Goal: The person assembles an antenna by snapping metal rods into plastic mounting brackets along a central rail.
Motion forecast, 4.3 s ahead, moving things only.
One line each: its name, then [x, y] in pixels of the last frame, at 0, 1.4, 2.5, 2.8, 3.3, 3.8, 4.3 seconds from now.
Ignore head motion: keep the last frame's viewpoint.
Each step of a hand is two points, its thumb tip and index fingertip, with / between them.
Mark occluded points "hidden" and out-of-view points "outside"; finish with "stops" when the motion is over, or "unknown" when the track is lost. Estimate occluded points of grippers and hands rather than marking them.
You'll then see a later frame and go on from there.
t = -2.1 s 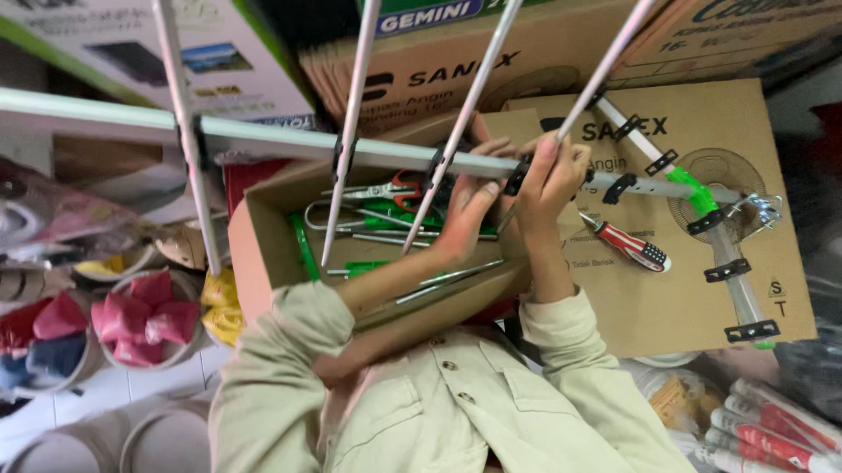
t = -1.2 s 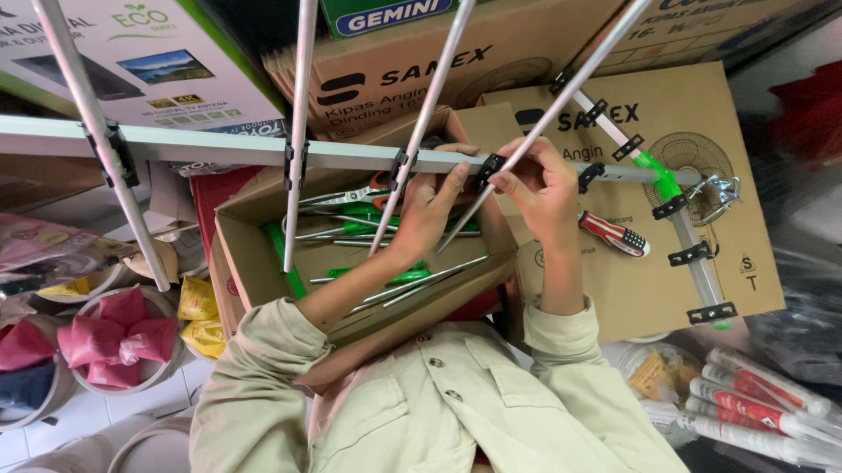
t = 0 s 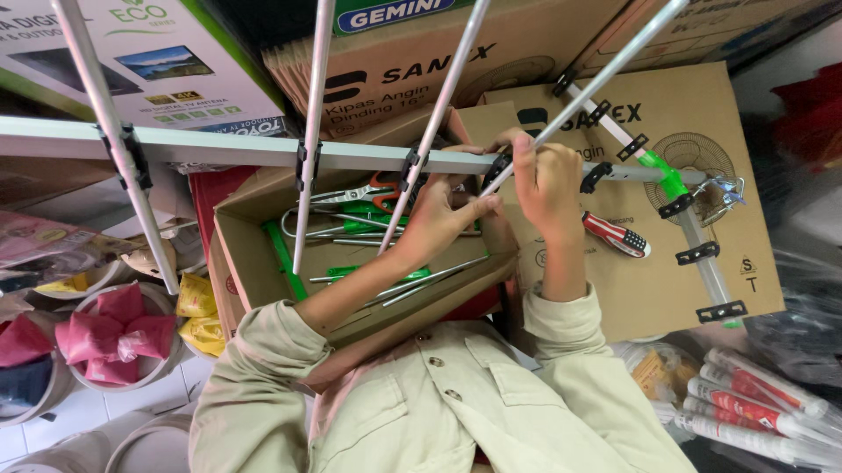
silver metal rod: [553, 127] [534, 127] [532, 132] [531, 132] [527, 133] [536, 128] [545, 121]
left hand: [491, 204]/[477, 160] [493, 203]/[474, 154] [500, 206]/[485, 162] [498, 205]/[483, 163] [505, 205]/[491, 160] [504, 219]/[491, 159] [497, 207]/[487, 157]
right hand: [519, 133]/[494, 150] [514, 126]/[482, 145] [512, 121]/[495, 146] [510, 124]/[519, 167] [511, 121]/[504, 163] [523, 121]/[490, 155] [517, 128]/[485, 141]

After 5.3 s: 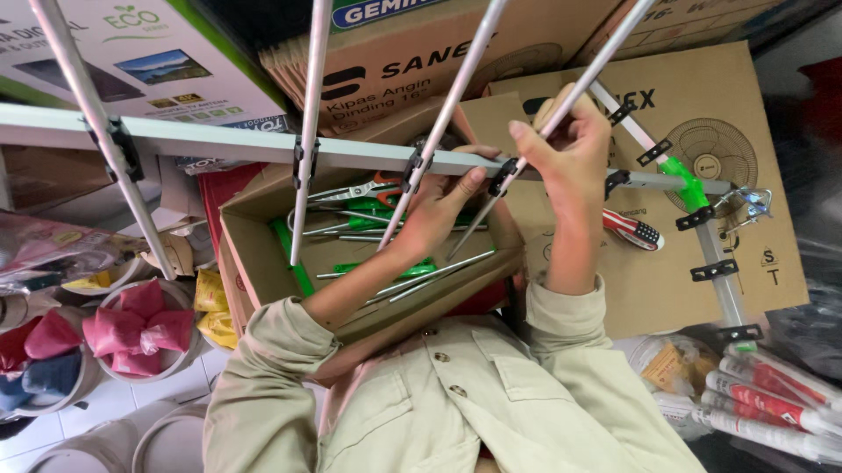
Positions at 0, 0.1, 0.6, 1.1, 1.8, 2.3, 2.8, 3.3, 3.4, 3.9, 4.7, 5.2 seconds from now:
antenna rail with black brackets: [397, 159] [396, 153] [395, 152] [393, 134] [366, 131] [365, 130] [351, 117] [282, 95] [281, 93] [315, 108] [287, 142] [280, 164]
silver metal rod: [553, 122] [547, 122] [546, 122] [516, 139] [465, 159] [457, 162] [467, 151] [429, 107] [428, 105] [468, 79] [441, 94] [446, 110]
silver metal rod: [441, 276] [441, 276] [441, 276] [441, 276] hidden hidden [558, 193] [540, 128] [528, 104] [545, 107] [504, 128] [557, 156]
left hand: [482, 172]/[493, 155] [480, 168]/[489, 151] [480, 167]/[491, 153] [471, 154]/[482, 138] [439, 153]/[452, 134] [430, 160]/[445, 143] [434, 138]/[447, 121] [378, 108]/[393, 100] [378, 107]/[394, 100] [449, 205]/[352, 149] [456, 153]/[462, 129] [464, 170]/[469, 154]
right hand: [514, 126]/[544, 130] [529, 134]/[525, 119] [526, 137]/[536, 124] [532, 152]/[535, 111] [400, 260]/[393, 251] [397, 246]/[391, 231] [506, 247]/[497, 239] [534, 145]/[520, 118] [507, 148]/[493, 119] [539, 146]/[506, 135] [506, 166]/[485, 157] [534, 208]/[516, 203]

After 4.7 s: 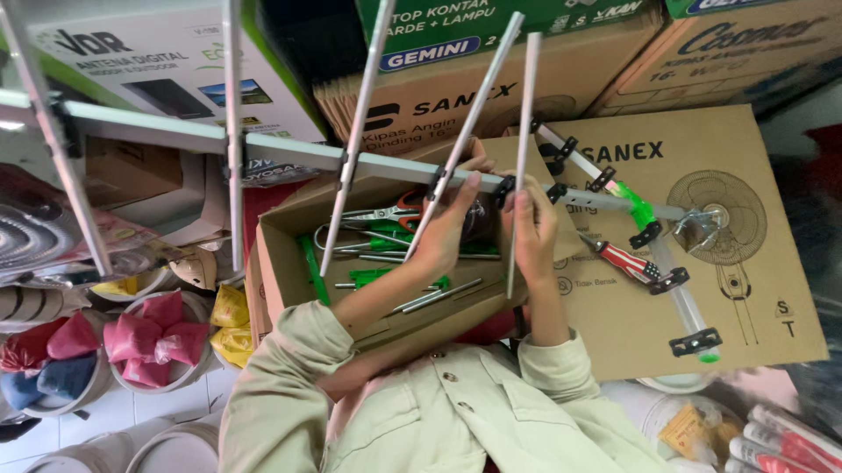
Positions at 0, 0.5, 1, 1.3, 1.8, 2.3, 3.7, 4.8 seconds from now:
antenna rail with black brackets: [333, 159] [326, 175] [327, 169] [333, 173] [331, 173] [336, 175] [332, 181] [333, 164]
silver metal rod: [468, 127] [472, 140] [462, 136] [467, 145] [463, 148] [467, 152] stops
silver metal rod: [522, 158] [568, 183] [567, 161] [570, 156] [568, 146] [566, 144] [563, 149] [536, 172]
left hand: [478, 178]/[485, 159] [484, 193]/[489, 180] [479, 188]/[483, 175] [502, 215]/[491, 178] [507, 223]/[485, 173] [506, 229]/[490, 181] [508, 228]/[484, 188] [507, 231]/[481, 188]
right hand: [522, 191]/[503, 184] [546, 230]/[530, 226] [514, 201]/[526, 184] [521, 198]/[524, 182] [528, 194]/[528, 184] [523, 198]/[522, 190] [514, 175]/[531, 196] [520, 168]/[529, 203]

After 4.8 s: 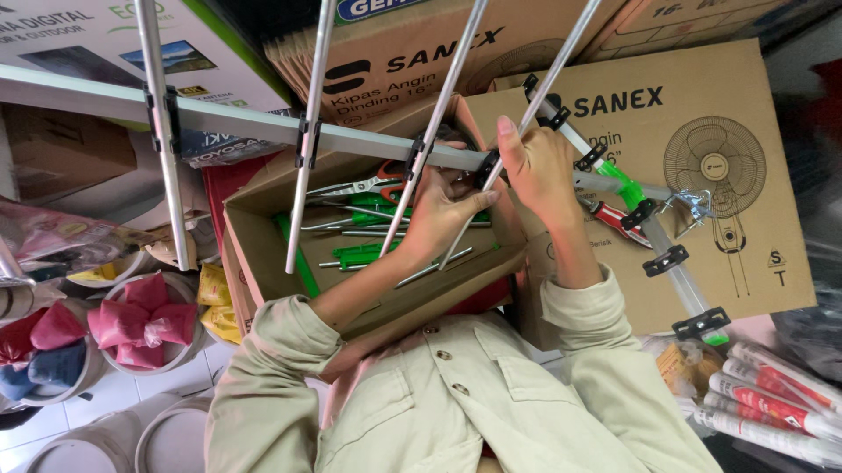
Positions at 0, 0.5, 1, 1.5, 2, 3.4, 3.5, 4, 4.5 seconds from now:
antenna rail with black brackets: [289, 131] [302, 145] [295, 133] [297, 142] [293, 122] [294, 143] [295, 144] [295, 156] [240, 148]
silver metal rod: [438, 112] [463, 116] [454, 108] [455, 111] [447, 113] [445, 111] [444, 110] [438, 121] [384, 112]
silver metal rod: [521, 127] [541, 127] [536, 117] [532, 126] [527, 130] [532, 122] [531, 125] [525, 137] [483, 116]
left hand: [492, 195]/[462, 147] [499, 218]/[483, 171] [464, 166]/[470, 142] [477, 163]/[483, 148] [472, 160]/[478, 158] [485, 181]/[474, 158] [486, 182]/[471, 156] [488, 183]/[456, 166] [460, 178]/[428, 129]
right hand: [503, 123]/[515, 162] [513, 129]/[538, 169] [506, 176]/[531, 148] [490, 223]/[541, 175] [481, 218]/[485, 175] [604, 132]/[596, 105] [592, 160]/[590, 136] [565, 215]/[594, 171] [559, 179]/[567, 157]

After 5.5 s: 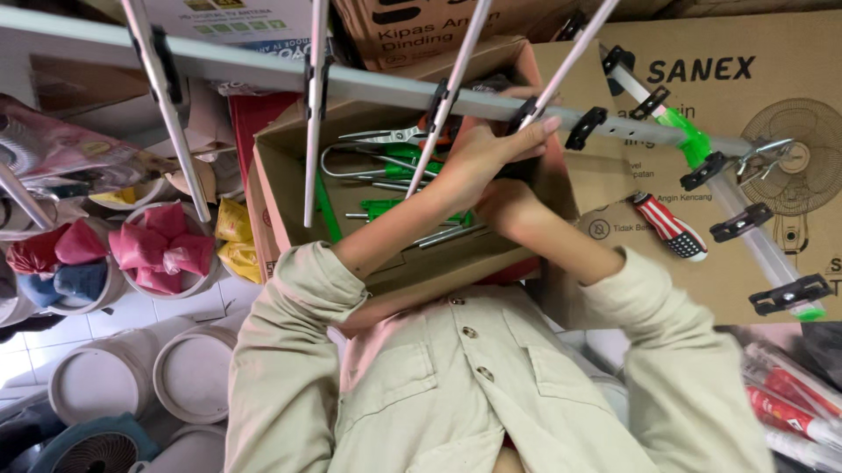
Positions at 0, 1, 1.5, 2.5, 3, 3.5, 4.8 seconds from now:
antenna rail with black brackets: [297, 75] [313, 56] [310, 61] [305, 77] [297, 71] [305, 74] [312, 90]
silver metal rod: [458, 68] [490, 63] [498, 54] [484, 19] [478, 16] [480, 26] [466, 21]
silver metal rod: [559, 76] [580, 79] [588, 76] [594, 46] [591, 47] [594, 57] [605, 39]
silver metal rod: [454, 235] [454, 235] [449, 246] [680, 85] [675, 95] [669, 86] [637, 80]
left hand: [551, 122]/[548, 97] [557, 121]/[567, 99] [557, 123]/[571, 98] [558, 123]/[552, 97] [557, 125]/[560, 103] [562, 129]/[567, 102] [568, 134]/[568, 106]
right hand: [476, 196]/[470, 193] [537, 233]/[511, 208] [520, 232]/[506, 222] [589, 166]/[636, 116] [573, 179]/[634, 129] [572, 187]/[629, 133] [605, 162]/[639, 116]

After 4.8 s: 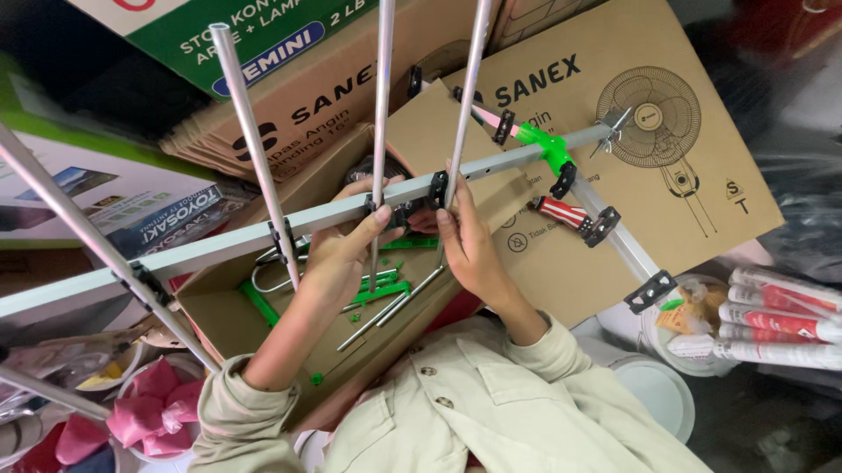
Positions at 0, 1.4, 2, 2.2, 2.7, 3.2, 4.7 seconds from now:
silver metal rod: [259, 164] [270, 164] [278, 168] [275, 170] [268, 170] [271, 168] [272, 189]
silver metal rod: [380, 131] [371, 151] [381, 154] [377, 156] [369, 154] [371, 146] [364, 154]
silver metal rod: [463, 125] [446, 141] [448, 147] [446, 148] [441, 144] [442, 139] [431, 150]
left hand: [385, 211]/[385, 184] [378, 206]/[380, 184] [383, 211]/[382, 187] [380, 208]/[380, 185] [374, 204]/[374, 181] [354, 287]/[331, 244] [440, 230]/[401, 166]
right hand: [442, 212]/[450, 167] [443, 198]/[428, 167] [440, 195]/[440, 159] [433, 197]/[420, 169] [429, 196]/[418, 181] [431, 198]/[431, 180] [419, 183]/[419, 170]

